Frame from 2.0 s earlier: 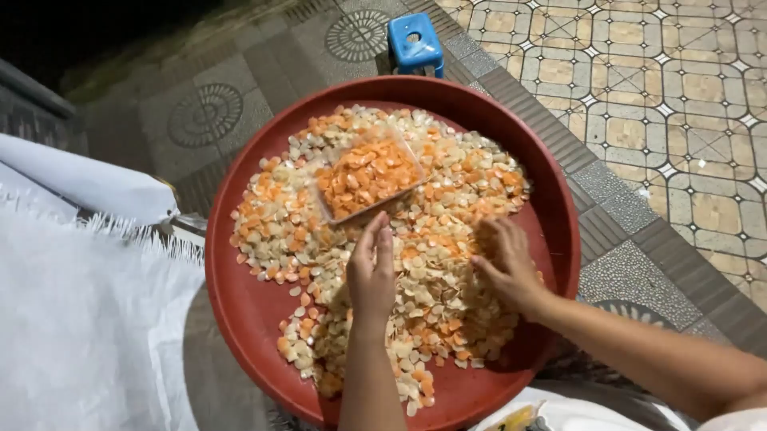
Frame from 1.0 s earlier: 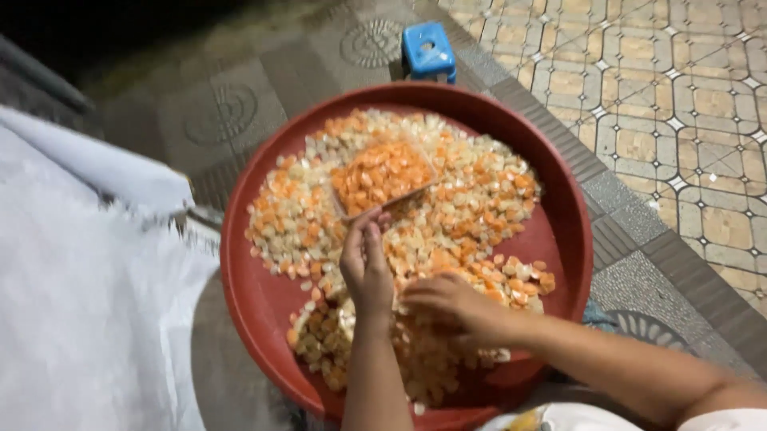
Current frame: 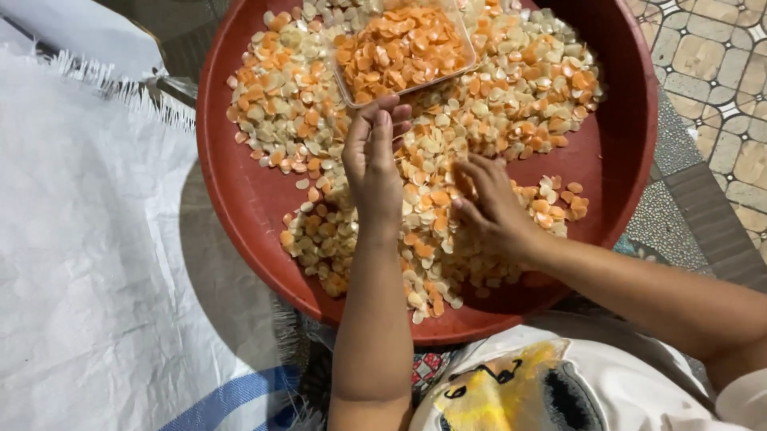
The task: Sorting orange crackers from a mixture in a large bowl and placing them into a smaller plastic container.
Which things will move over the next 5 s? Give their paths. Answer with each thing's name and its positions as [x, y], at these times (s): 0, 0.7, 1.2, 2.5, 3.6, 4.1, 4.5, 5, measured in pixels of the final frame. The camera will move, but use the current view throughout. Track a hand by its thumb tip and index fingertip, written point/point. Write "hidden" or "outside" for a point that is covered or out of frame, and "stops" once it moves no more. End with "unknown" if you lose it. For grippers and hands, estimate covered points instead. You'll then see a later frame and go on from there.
handful of orange and pale crackers: hidden hidden hidden [435, 169] [408, 152] [411, 158] [396, 155] [396, 154]
left hand: [384, 111]/[398, 98] [398, 127]/[426, 109] [411, 115]/[442, 103] [411, 137]/[445, 130] [379, 128]/[405, 113] [381, 132]/[402, 129] [364, 130]/[391, 102] [361, 127]/[389, 101]
right hand: [455, 203]/[456, 166] [460, 155]/[455, 154] [404, 167]/[397, 158] [438, 98]/[439, 95] [414, 44]/[400, 17] [413, 82]/[404, 54] [408, 135]/[407, 127] [435, 33]/[418, 14]

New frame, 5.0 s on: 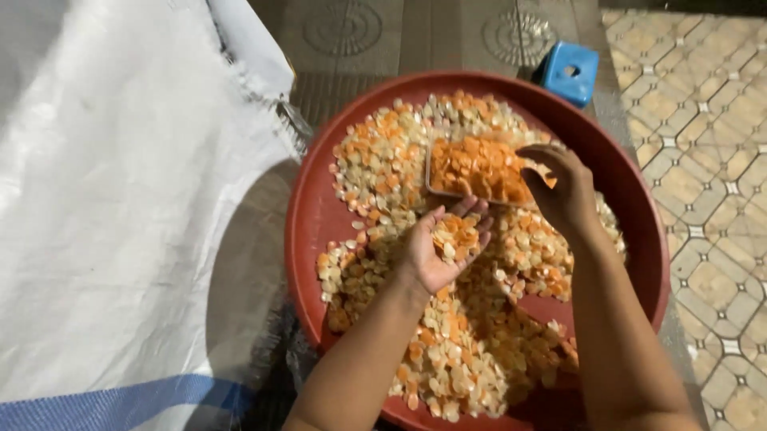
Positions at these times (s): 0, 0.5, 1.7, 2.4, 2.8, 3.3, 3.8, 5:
left hand: [440, 205]/[469, 197] [441, 194]/[461, 206] [441, 216]/[453, 225] [445, 206]/[469, 201] [446, 196]/[467, 198] [453, 187]/[446, 212] [446, 210]/[463, 218] [442, 206]/[471, 217]
right hand: [524, 170]/[519, 153] [484, 211]/[485, 211] [449, 223]/[453, 214] [514, 170]/[513, 167] [477, 215]/[478, 205] [486, 202]/[483, 197] [465, 222]/[459, 212] [471, 223]/[462, 205]

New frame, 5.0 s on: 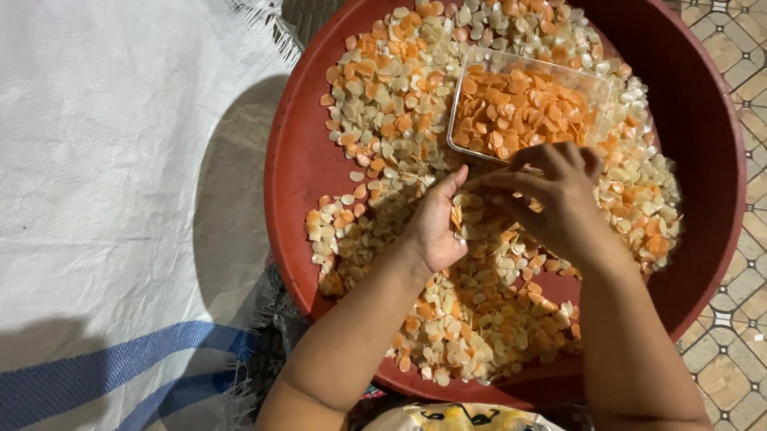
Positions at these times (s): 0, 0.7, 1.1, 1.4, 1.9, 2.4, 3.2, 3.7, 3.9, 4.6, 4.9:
handful of orange and pale crackers: [476, 212] [475, 220] [477, 221] [479, 221] [482, 221] [480, 222] [479, 219] [471, 222] [479, 223] [467, 220] [460, 211]
left hand: [462, 168]/[499, 187] [459, 153]/[511, 185] [457, 158]/[509, 188] [458, 163]/[510, 192] [460, 163]/[515, 182] [460, 165]/[487, 195] [463, 165]/[508, 190] [459, 161]/[502, 189] [462, 157]/[514, 180] [455, 167]/[492, 194] [454, 160]/[485, 193]
right hand: [497, 203]/[490, 176] [483, 204]/[477, 193] [504, 186]/[507, 182] [544, 164]/[540, 164] [545, 166]/[544, 149] [514, 206]/[498, 183] [503, 194]/[502, 189] [487, 211]/[489, 209] [522, 187]/[524, 177] [479, 224]/[487, 220] [458, 228]/[469, 222]

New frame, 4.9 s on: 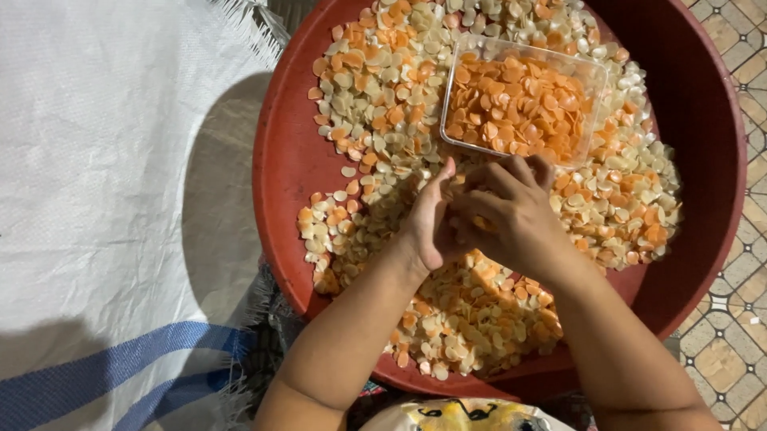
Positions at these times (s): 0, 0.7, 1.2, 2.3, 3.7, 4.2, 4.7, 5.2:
handful of orange and pale crackers: [455, 204] [469, 213] [460, 210] [460, 210] [459, 208] [464, 212] stops
left hand: [448, 151]/[481, 184] [443, 148]/[503, 177] [445, 152]/[495, 182] [442, 151]/[506, 163] [445, 153]/[500, 182] [446, 143]/[501, 172] [437, 151]/[504, 167] [437, 152]/[504, 163]
right hand: [453, 222]/[464, 215] [490, 201]/[483, 194] [466, 225]/[457, 198] [469, 228]/[471, 217] [463, 230]/[466, 221] [486, 203]/[484, 192] [531, 164]/[529, 152] [490, 217]/[493, 213]

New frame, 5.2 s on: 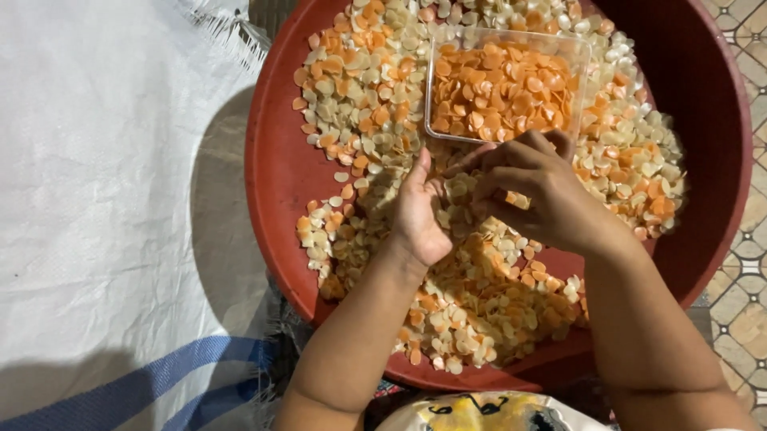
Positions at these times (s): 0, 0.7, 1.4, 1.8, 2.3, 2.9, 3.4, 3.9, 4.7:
left hand: [421, 149]/[488, 153] [413, 144]/[484, 143] [424, 144]/[498, 155] [422, 147]/[482, 157] [425, 147]/[485, 166] [439, 149]/[497, 161] [454, 149]/[497, 159] [447, 154]/[499, 160] [446, 153]/[497, 162]
right hand: [477, 209]/[480, 205] [494, 195]/[482, 171] [492, 189]/[472, 181] [470, 216]/[468, 195] [465, 222]/[456, 193] [489, 188]/[473, 171] [503, 171]/[498, 170] [491, 203]/[482, 178] [500, 187]/[492, 170]

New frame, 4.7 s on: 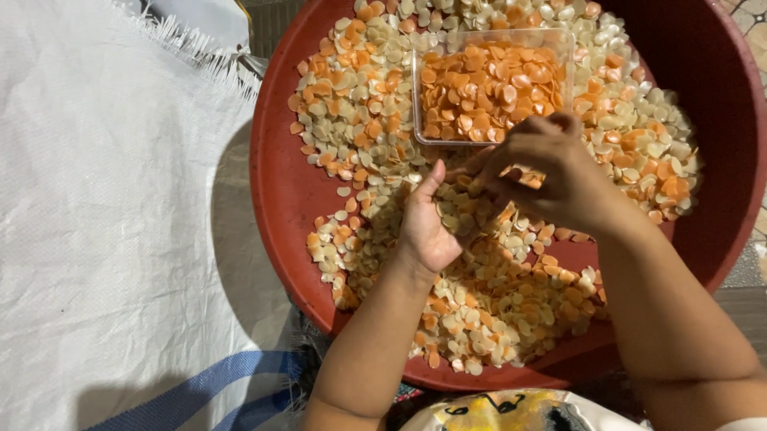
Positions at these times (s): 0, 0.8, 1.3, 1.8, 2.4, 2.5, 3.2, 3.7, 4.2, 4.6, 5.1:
handful of orange and pale crackers: [461, 205] [465, 206] [454, 207] [459, 206] [454, 206] [458, 204] [454, 210] [456, 203] [445, 200] stops
left hand: [438, 159]/[489, 163] [444, 158]/[491, 160] [433, 161]/[481, 165] [434, 162]/[483, 161] [430, 160]/[480, 154] [434, 159]/[489, 154] [434, 164]/[483, 164] [436, 160]/[469, 160] [420, 159]/[464, 140] stops
right hand: [490, 189]/[479, 173] [500, 145]/[504, 149] [473, 215]/[469, 196] [482, 182]/[475, 166] [481, 187]/[470, 164] [525, 120]/[519, 126] [467, 209]/[462, 192] [531, 116]/[531, 86] [472, 223]/[466, 197] [477, 204]/[472, 198] [510, 134]/[512, 112]

